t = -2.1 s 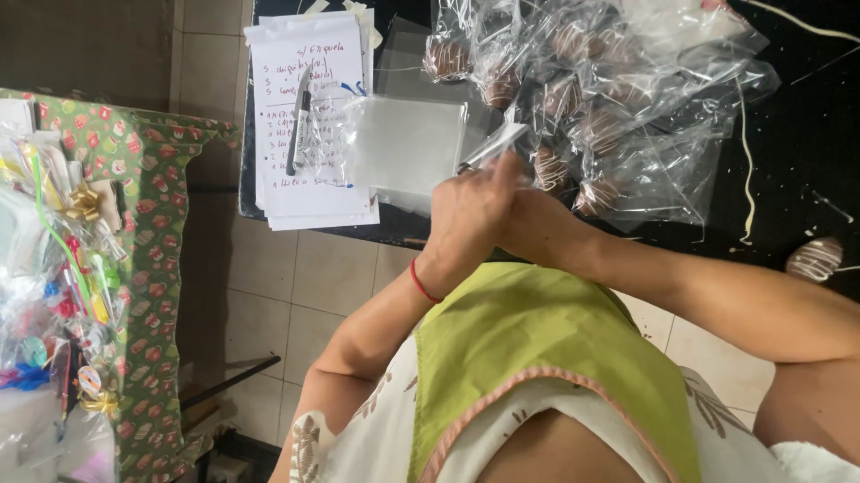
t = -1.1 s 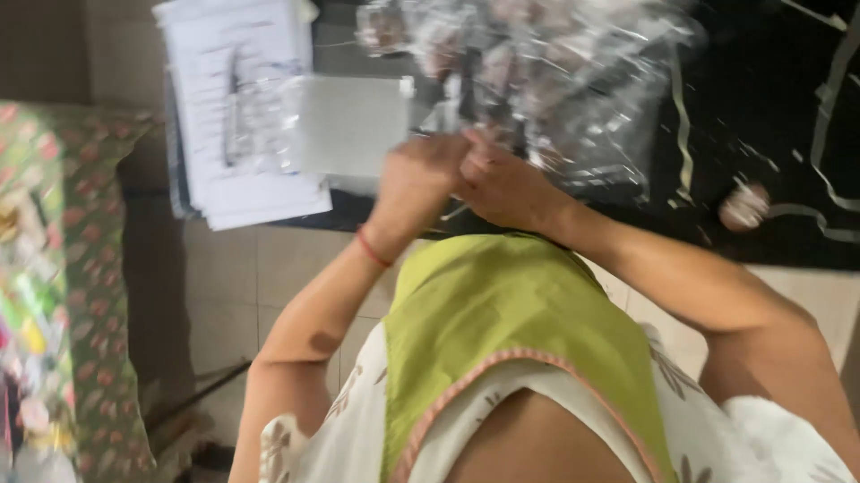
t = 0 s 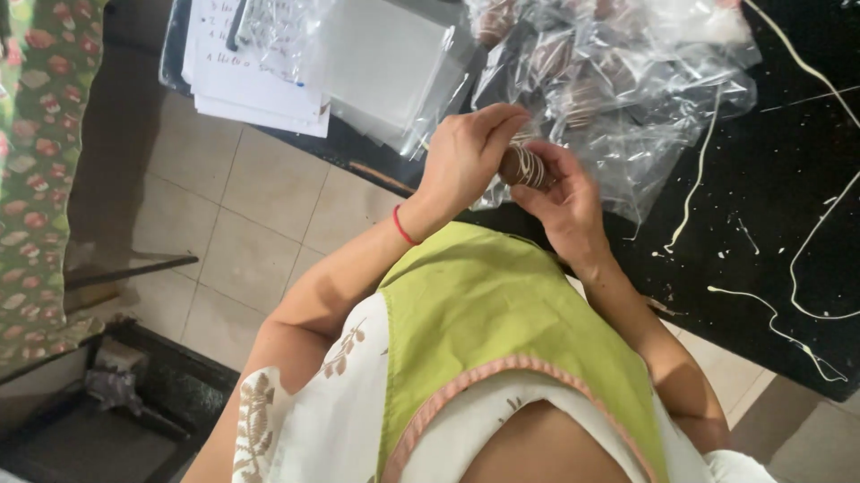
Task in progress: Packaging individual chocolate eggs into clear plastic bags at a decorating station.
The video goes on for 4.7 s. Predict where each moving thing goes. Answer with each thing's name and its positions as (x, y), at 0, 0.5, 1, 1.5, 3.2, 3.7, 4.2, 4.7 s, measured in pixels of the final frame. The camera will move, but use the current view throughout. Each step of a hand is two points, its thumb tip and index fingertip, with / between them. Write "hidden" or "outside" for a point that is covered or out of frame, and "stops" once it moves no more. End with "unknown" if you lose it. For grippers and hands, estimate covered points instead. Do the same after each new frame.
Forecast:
chocolate egg with white drizzle: (524, 166) (446, 133) (384, 135) (421, 153) hidden hidden hidden hidden
single clear plastic bag: (521, 142) (501, 130) (461, 134) (490, 165) hidden hidden hidden hidden
stack of small clear bags: (387, 67) (387, 67) (387, 67) (387, 67) (387, 67) (408, 61) (390, 80) (224, 69)
left hand: (522, 125)/(529, 123) (564, 165)/(557, 174) (517, 135)/(565, 91) (460, 108)/(478, 155) (417, 19)/outside (405, 24)/(392, 27) (401, 72)/(395, 65) (203, 89)/(202, 75)
right hand: (512, 193)/(533, 145) (475, 146)/(482, 100) (444, 172)/(448, 131) (435, 193)/(440, 146) unknown

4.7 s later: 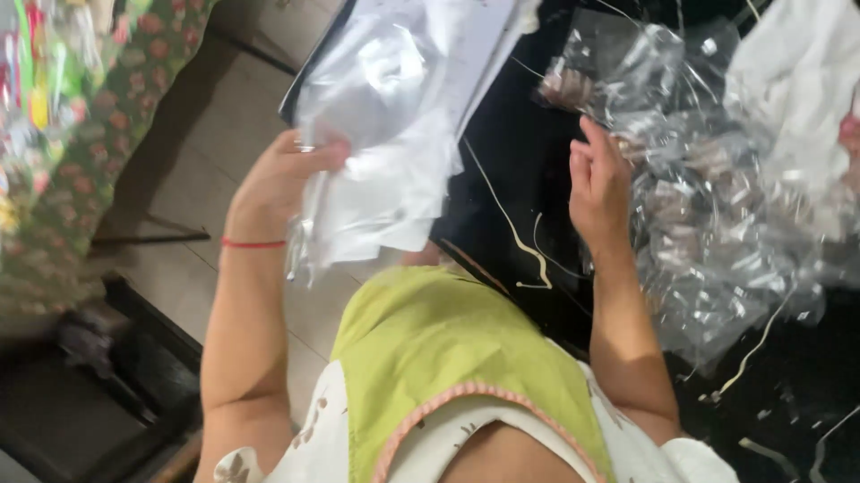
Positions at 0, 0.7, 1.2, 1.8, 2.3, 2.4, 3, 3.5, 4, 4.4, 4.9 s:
stack of small clear bags: (376, 154) (80, 279) (22, 357) outside outside outside outside (3, 261) outside outside outside
pack of larger clear bags: outside outside outside outside outside outside (3, 240) (21, 254) outside outside outside
left hand: (347, 163)/(349, 150) (91, 287)/(98, 279) (29, 366)/(38, 362) outside outside outside outside outside outside outside outside
right hand: (577, 158)/(580, 122) (225, 199)/(223, 199) (75, 229)/(75, 229) outside outside outside (32, 241)/(30, 222) (46, 251)/(61, 236) outside outside outside

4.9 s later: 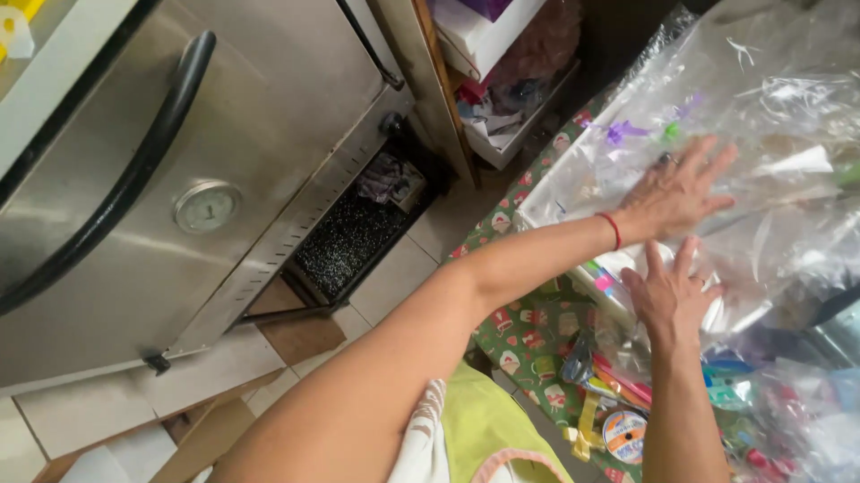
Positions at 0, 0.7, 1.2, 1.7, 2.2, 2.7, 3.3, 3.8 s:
stack of small clear bags: (746, 241) (707, 274) stops
pack of larger clear bags: (746, 235) (708, 270) stops
metal tin of round stickers: (837, 349) (837, 349) (837, 349) (837, 349) (837, 349) (837, 349) (837, 349) outside
large crinkled cellophane bag: hidden hidden (836, 422) (836, 422) (821, 413) outside outside (821, 398)
left hand: (736, 199)/(736, 144) (779, 182)/(801, 193) (669, 209)/(674, 171) (736, 192)/(697, 108) (663, 421)/(718, 415) (737, 344)/(755, 308) outside (778, 343)/(755, 303)
right hand: (625, 270)/(648, 246) (619, 270)/(644, 240) (585, 398)/(591, 388) outside/(638, 481) (811, 402)/(844, 400) unknown

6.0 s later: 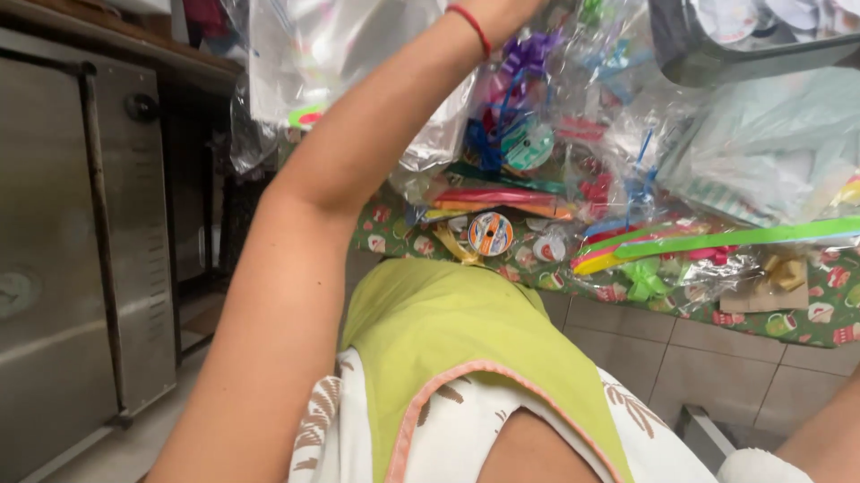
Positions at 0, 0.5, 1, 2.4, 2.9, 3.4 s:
metal tin of round stickers: hidden hidden (581, 80) (353, 175) (343, 192) (343, 192)
large crinkled cellophane bag: (591, 74) hidden hidden (595, 130) (595, 130) (615, 2)

